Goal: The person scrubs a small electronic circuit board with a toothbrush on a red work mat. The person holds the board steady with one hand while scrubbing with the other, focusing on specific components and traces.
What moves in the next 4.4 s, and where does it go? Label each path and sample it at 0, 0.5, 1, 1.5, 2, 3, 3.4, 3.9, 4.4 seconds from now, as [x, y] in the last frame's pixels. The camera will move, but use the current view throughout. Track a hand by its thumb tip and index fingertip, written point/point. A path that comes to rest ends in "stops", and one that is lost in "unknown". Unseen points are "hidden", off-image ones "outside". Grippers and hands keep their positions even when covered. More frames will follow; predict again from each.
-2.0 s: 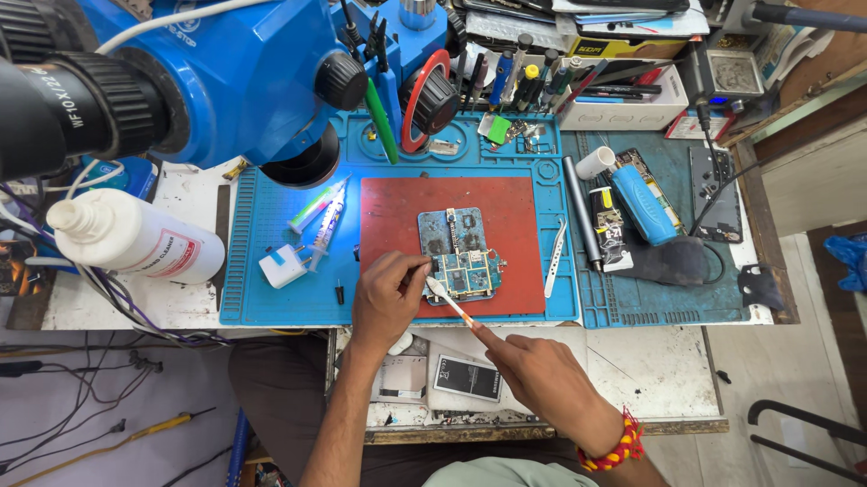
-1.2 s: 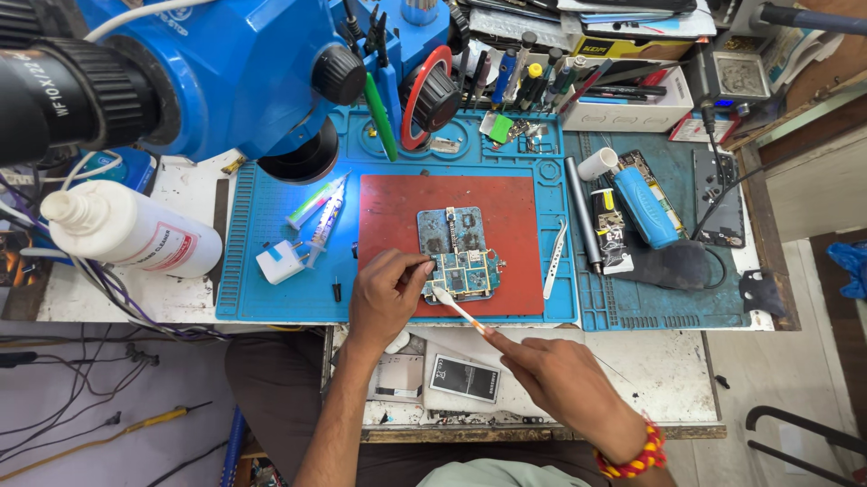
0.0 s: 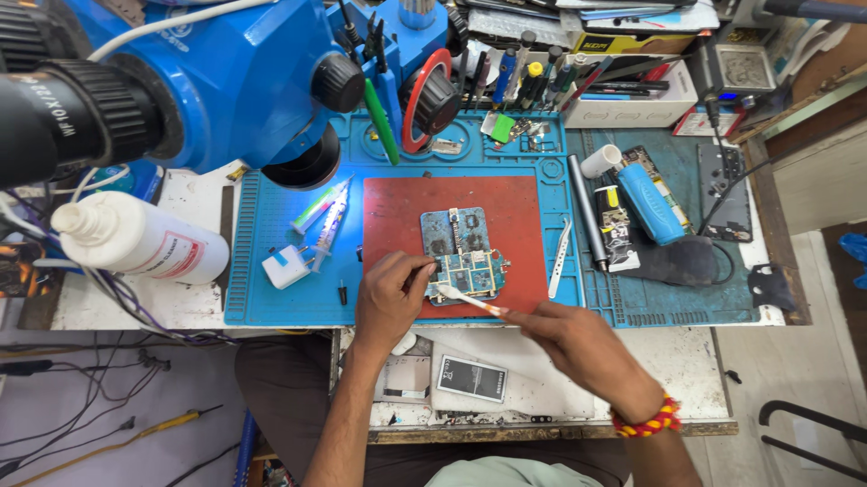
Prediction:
right hand: [533, 339]/[501, 313] [527, 336]/[501, 311] [533, 336]/[510, 314] [522, 333]/[504, 312] [532, 330]/[513, 311] [531, 337]/[511, 315] [531, 333]/[514, 314] [530, 328]/[510, 309] [540, 322]/[518, 302]

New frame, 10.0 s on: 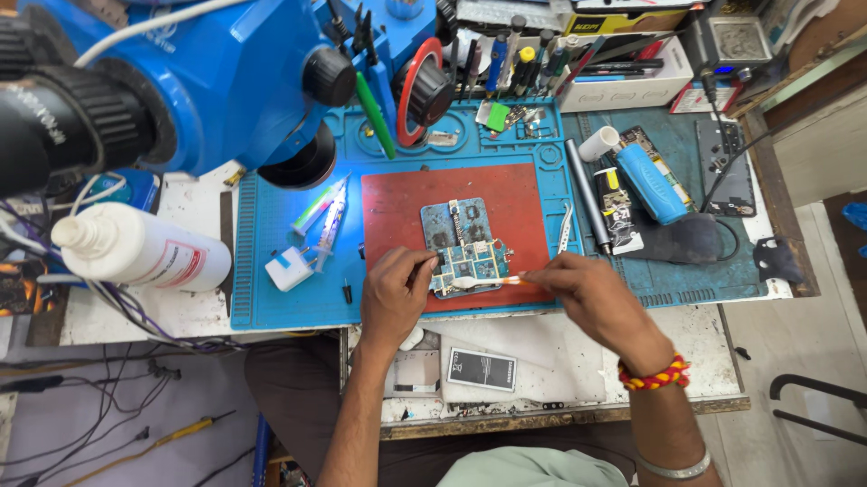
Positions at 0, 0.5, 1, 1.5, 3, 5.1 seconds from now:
left hand: [434, 262]/[431, 256] [436, 262]/[433, 258] [434, 263]/[432, 259] [435, 262]/[431, 259] [435, 262]/[432, 257] outside

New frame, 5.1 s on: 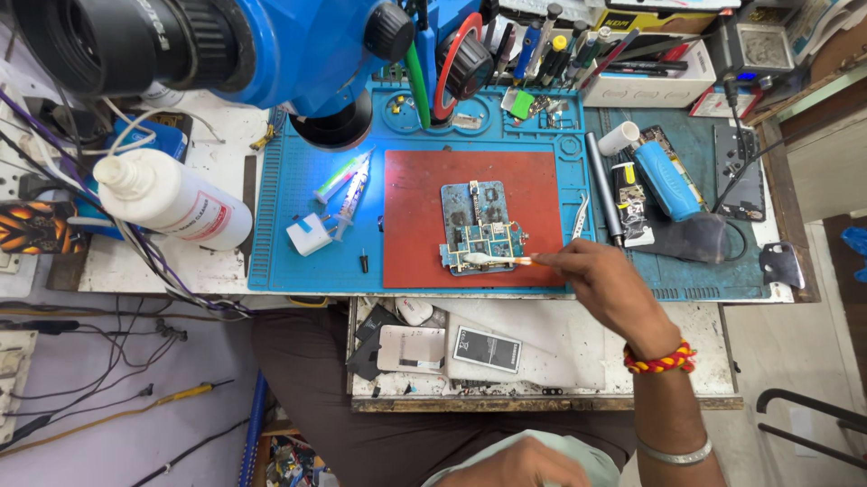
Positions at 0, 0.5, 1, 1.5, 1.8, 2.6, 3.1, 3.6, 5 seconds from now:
white and orange toothbrush: [528, 260] [521, 258] [541, 232] [533, 245] [531, 244] [525, 253] [545, 250] stops
left hand: outside [450, 248]/[453, 238] [473, 247]/[468, 235] [471, 247]/[467, 234] [469, 246]/[467, 233] [460, 240]/[463, 224] stops
right hand: [567, 277]/[535, 256] [561, 283]/[529, 260] [580, 230]/[588, 198] [553, 247]/[562, 243] [535, 257]/[506, 237] [534, 266]/[506, 249] [547, 261]/[523, 246] [551, 266]/[521, 250] [540, 262]/[512, 247]

